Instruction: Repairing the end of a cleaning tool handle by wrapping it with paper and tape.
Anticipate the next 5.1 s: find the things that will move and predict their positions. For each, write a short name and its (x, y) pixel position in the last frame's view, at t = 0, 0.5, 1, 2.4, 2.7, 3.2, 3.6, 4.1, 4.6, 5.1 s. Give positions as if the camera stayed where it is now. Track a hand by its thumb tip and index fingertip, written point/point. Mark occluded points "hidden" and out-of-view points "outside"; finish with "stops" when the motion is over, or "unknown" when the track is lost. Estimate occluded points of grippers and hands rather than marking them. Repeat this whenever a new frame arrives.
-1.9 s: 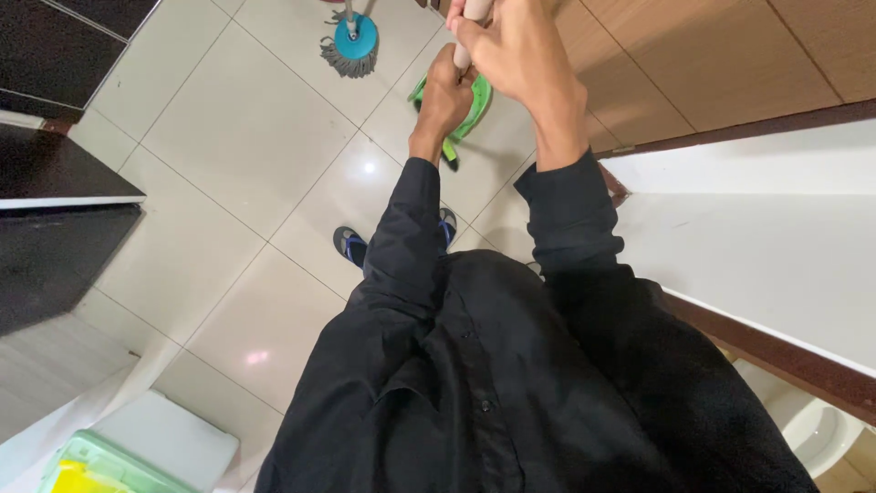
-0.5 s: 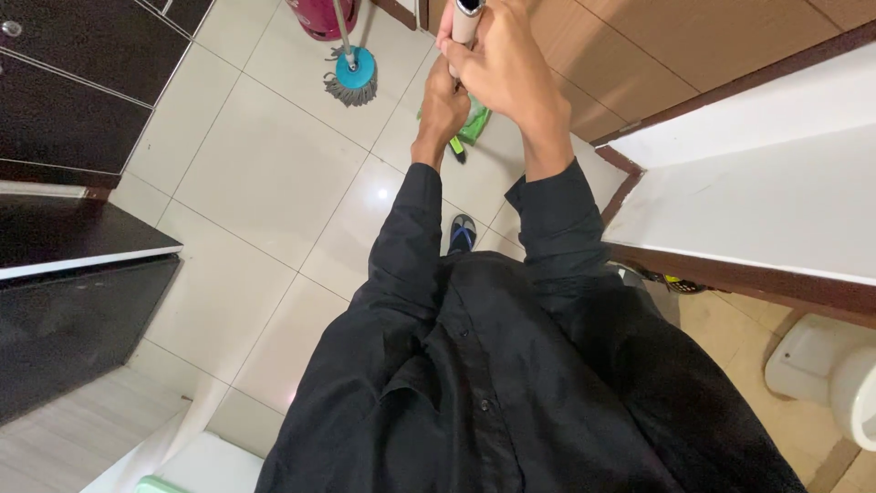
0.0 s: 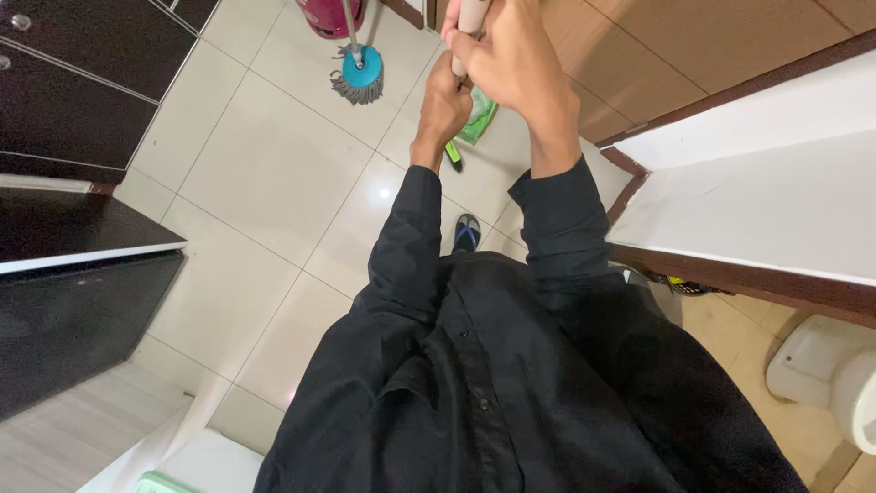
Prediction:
green broom with beige handle: (457, 74) (440, 81) (439, 81) (446, 75) (448, 66) (453, 63) (452, 66) (450, 64) (455, 59) (460, 52)
left hand: (464, 79)/(467, 67) (448, 86)/(443, 78) (445, 84)/(447, 76) (462, 72)/(454, 61) (461, 64)/(457, 57) (466, 61)/(461, 53) (462, 62)/(454, 56) (461, 61)/(455, 56) (468, 56)/(463, 55) (475, 52)/(467, 52)
right hand: (452, 32)/(457, 30) (447, 28)/(450, 19) (453, 23)/(457, 14) (445, 9)/(446, 1) (442, 8)/(440, 5) (448, 11)/(446, 12) unknown

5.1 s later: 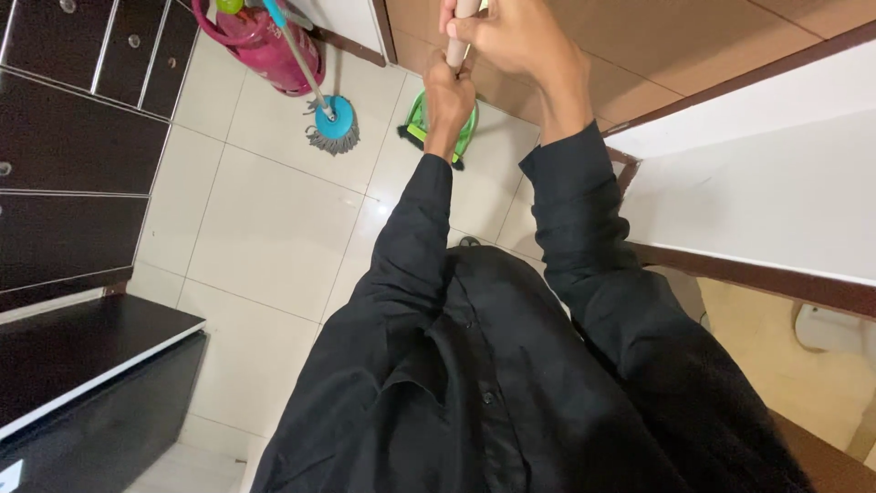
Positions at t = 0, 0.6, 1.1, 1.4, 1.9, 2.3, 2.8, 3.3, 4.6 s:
green broom with beige handle: (453, 68) (459, 60) (468, 54) (489, 31) (489, 6) (490, 3) outside (495, 15) (580, 111)
green dustpan: (453, 123) (453, 123) (453, 123) (453, 123) (453, 123) (468, 92) (465, 88) (470, 114) (522, 167)
left hand: (465, 60)/(457, 62) (465, 61)/(465, 54) (480, 54)/(471, 40) (490, 41)/(482, 16) (495, 12)/outside (499, 3)/outside (499, 2)/outside (502, 18)/(496, 5) (582, 119)/(588, 109)
right hand: (456, 23)/(451, 21) (462, 8)/(458, 7) (471, 4)/outside (490, 17)/outside (512, 17)/outside (504, 14)/outside (498, 7)/outside (503, 26)/(507, 12) (593, 148)/(612, 140)

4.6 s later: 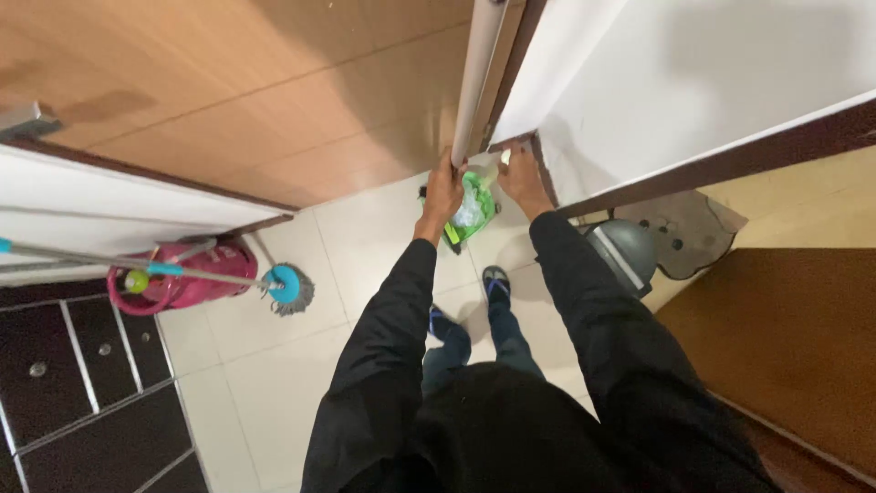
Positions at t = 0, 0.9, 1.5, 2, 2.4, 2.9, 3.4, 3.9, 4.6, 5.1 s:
green broom with beige handle: (457, 163) (495, 134) (498, 132) (486, 134) (484, 140) (484, 140) (485, 124) (506, 87) (512, 65) (524, 65)
green dustpan: (469, 207) (493, 186) (496, 187) (494, 179) (497, 177) (508, 175) stops
left hand: (464, 166)/(461, 157) (500, 138)/(499, 124) (501, 134)/(501, 121) (491, 137)/(488, 123) (489, 142)/(487, 134) (488, 142)/(488, 135) (490, 131)/(482, 112) (511, 104)/(494, 71) (523, 94)/(495, 57) (522, 92)/(497, 56)
right hand: (498, 163)/(506, 147) (528, 142)/(533, 128) (519, 148)/(528, 129) (526, 156)/(537, 126) (534, 161)/(543, 130) (538, 145)/(558, 107) (511, 87)/(511, 54) (521, 57)/(532, 21) (520, 47)/(524, 31) (525, 47)/(538, 24)

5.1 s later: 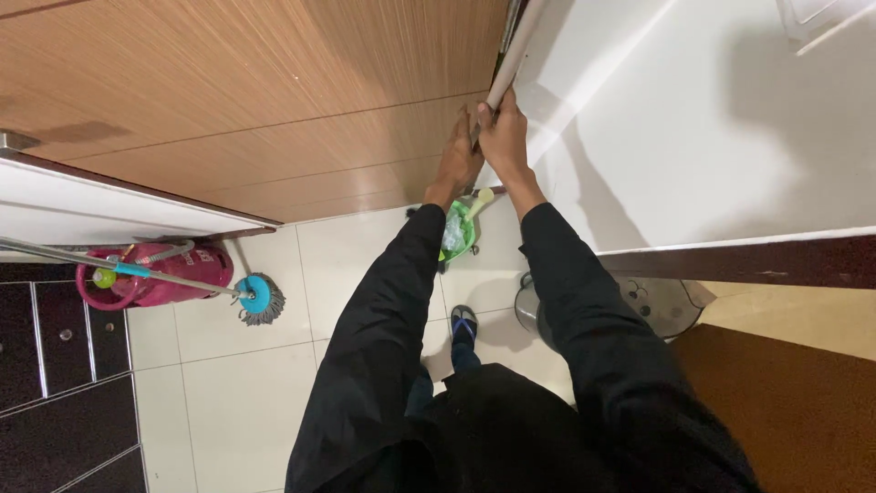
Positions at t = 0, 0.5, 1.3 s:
green broom with beige handle: (485, 119) (512, 120) (520, 132)
left hand: (484, 144)/(461, 105) (507, 148)/(500, 107) (503, 148)/(494, 112)
right hand: (482, 105)/(499, 83) (512, 110)/(552, 82) (506, 129)/(539, 98)

